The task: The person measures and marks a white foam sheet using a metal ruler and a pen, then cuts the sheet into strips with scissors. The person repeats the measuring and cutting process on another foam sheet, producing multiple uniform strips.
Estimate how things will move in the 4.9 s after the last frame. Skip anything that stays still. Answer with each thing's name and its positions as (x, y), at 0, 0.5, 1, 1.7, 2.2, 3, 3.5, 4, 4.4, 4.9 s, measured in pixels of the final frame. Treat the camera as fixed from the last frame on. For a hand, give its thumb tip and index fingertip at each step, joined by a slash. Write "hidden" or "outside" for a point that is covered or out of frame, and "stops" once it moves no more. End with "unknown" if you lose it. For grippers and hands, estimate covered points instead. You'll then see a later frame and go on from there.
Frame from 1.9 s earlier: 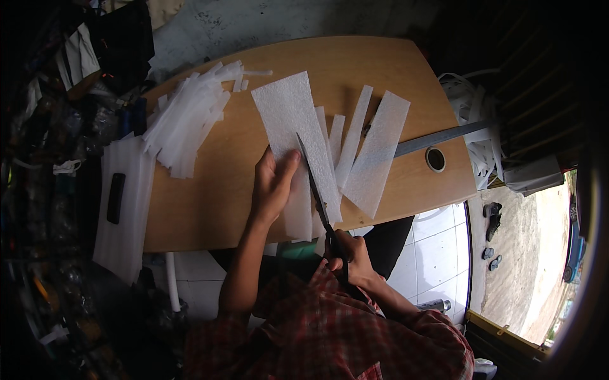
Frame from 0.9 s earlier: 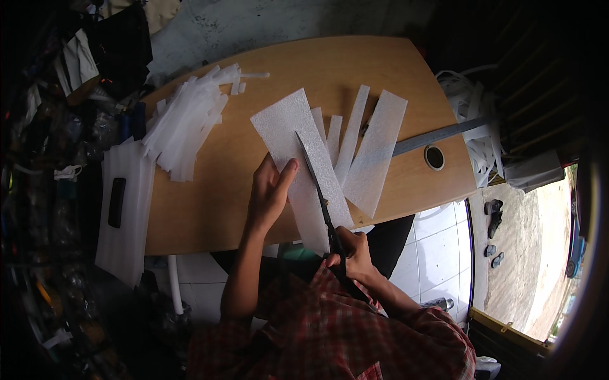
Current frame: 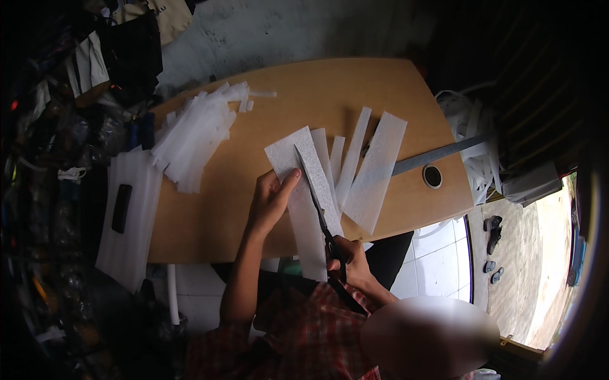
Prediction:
black scissors: (324, 222) (321, 218) (320, 207) (330, 207) (319, 232) (321, 229) stops
white foam sheet: (304, 195) (298, 205) (295, 211) (290, 169) (238, 119) (278, 124) (285, 136) (279, 143) (282, 151) (287, 160)
left hand: (296, 172)/(302, 175) (296, 166)/(300, 174) (290, 163)/(292, 177) (290, 182)/(288, 193) (257, 150)/(258, 164) (287, 157)/(283, 175) (297, 172)/(291, 189) (285, 163)/(287, 173) (283, 160)/(285, 173) (290, 168)/(292, 179)
right hand: (323, 269)/(334, 258) (327, 266)/(333, 254) (317, 247)/(329, 242) (322, 236)/(328, 241) (318, 287)/(327, 258) (317, 279)/(331, 264) (322, 276)/(333, 259) (319, 281)/(335, 261) stops

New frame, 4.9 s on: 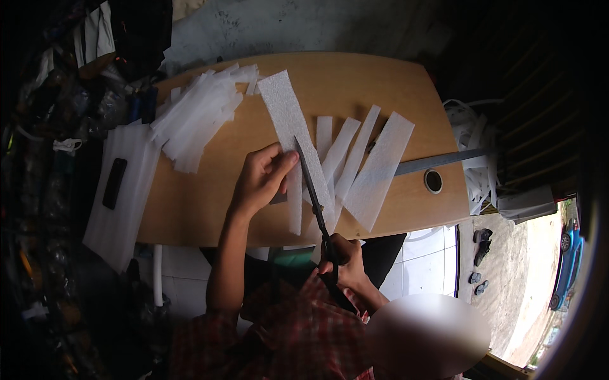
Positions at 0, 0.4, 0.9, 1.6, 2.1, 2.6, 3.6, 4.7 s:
black scissors: (321, 218) (321, 219) (319, 218) (320, 216) (320, 214) (321, 211) (385, 207) (385, 192)
white foam sheet: (294, 147) (296, 156) (297, 167) (303, 183) (307, 195) (299, 207) hidden hidden
bunch of white foam strips: (339, 160) (339, 160) (339, 160) (339, 160) (339, 160) (339, 160) (341, 167) (327, 172)
left hand: (296, 155)/(297, 167) (291, 149)/(286, 167) (293, 153)/(286, 170) (299, 160)/(295, 175) (296, 157)/(291, 171) (294, 162)/(286, 176) (343, 174)/(328, 135) (330, 170)/(323, 141)
right hand: (314, 273)/(327, 254) (311, 270)/(327, 254) (313, 270)/(326, 253) (315, 267)/(324, 251) (316, 271)/(327, 250) (316, 256)/(330, 245) (389, 243)/(376, 243) (387, 215)/(377, 220)

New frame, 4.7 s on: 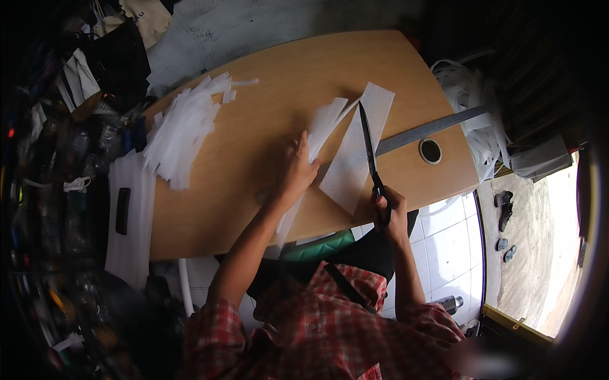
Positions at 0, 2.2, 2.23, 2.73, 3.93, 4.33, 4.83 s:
black scissors: (375, 173) (320, 176) (321, 177) (329, 175) (336, 177) (337, 172) (332, 176)
white foam sheet: (357, 149) (213, 79) (213, 81) (219, 82) (240, 90) (259, 91) (262, 103)
left hand: (318, 160)/(304, 131) (247, 105)/(249, 111) (250, 106)/(252, 112) (275, 109)/(263, 111) (294, 122)/(288, 120) (306, 130)/(307, 132) (299, 128)/(306, 133)
right hand: (379, 198)/(373, 203) (316, 224)/(332, 205) (316, 224)/(332, 205) (326, 223)/(346, 205) (333, 221)/(346, 214) (328, 218)/(346, 211) (329, 215)/(342, 212)

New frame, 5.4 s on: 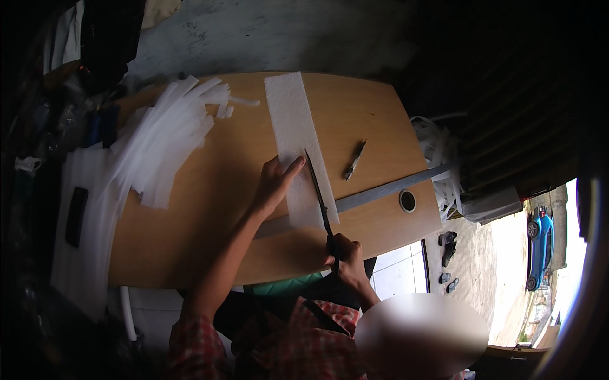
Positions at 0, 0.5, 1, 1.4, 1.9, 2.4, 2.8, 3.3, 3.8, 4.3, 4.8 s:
black scissors: (324, 216) (326, 214) (322, 218) (322, 215) (322, 216) (322, 214) (324, 210) (326, 202) (321, 203) (348, 175) (325, 218)
white foam sheet: (299, 150) (305, 159) (293, 165) (299, 172) (299, 180) (300, 192) (300, 200) (300, 208) (294, 192) (332, 153) (251, 108)
left hand: (303, 160)/(304, 163) (308, 169)/(309, 176) (295, 154)/(297, 162) (304, 164)/(306, 174) (294, 154)/(297, 163) (302, 165)/(304, 176) (308, 172)/(307, 185) (313, 180)/(310, 191) (293, 155)/(293, 166) (322, 189)/(316, 200) (268, 137)/(268, 151)
right hand: (316, 258)/(331, 250) (318, 257)/(330, 251) (325, 251)/(327, 252) (316, 255)/(328, 250) (324, 254)/(328, 252) (316, 256)/(329, 250) (320, 254)/(328, 247) (324, 243)/(329, 241) (317, 232)/(322, 235) (336, 203)/(338, 209) (324, 274)/(332, 252)

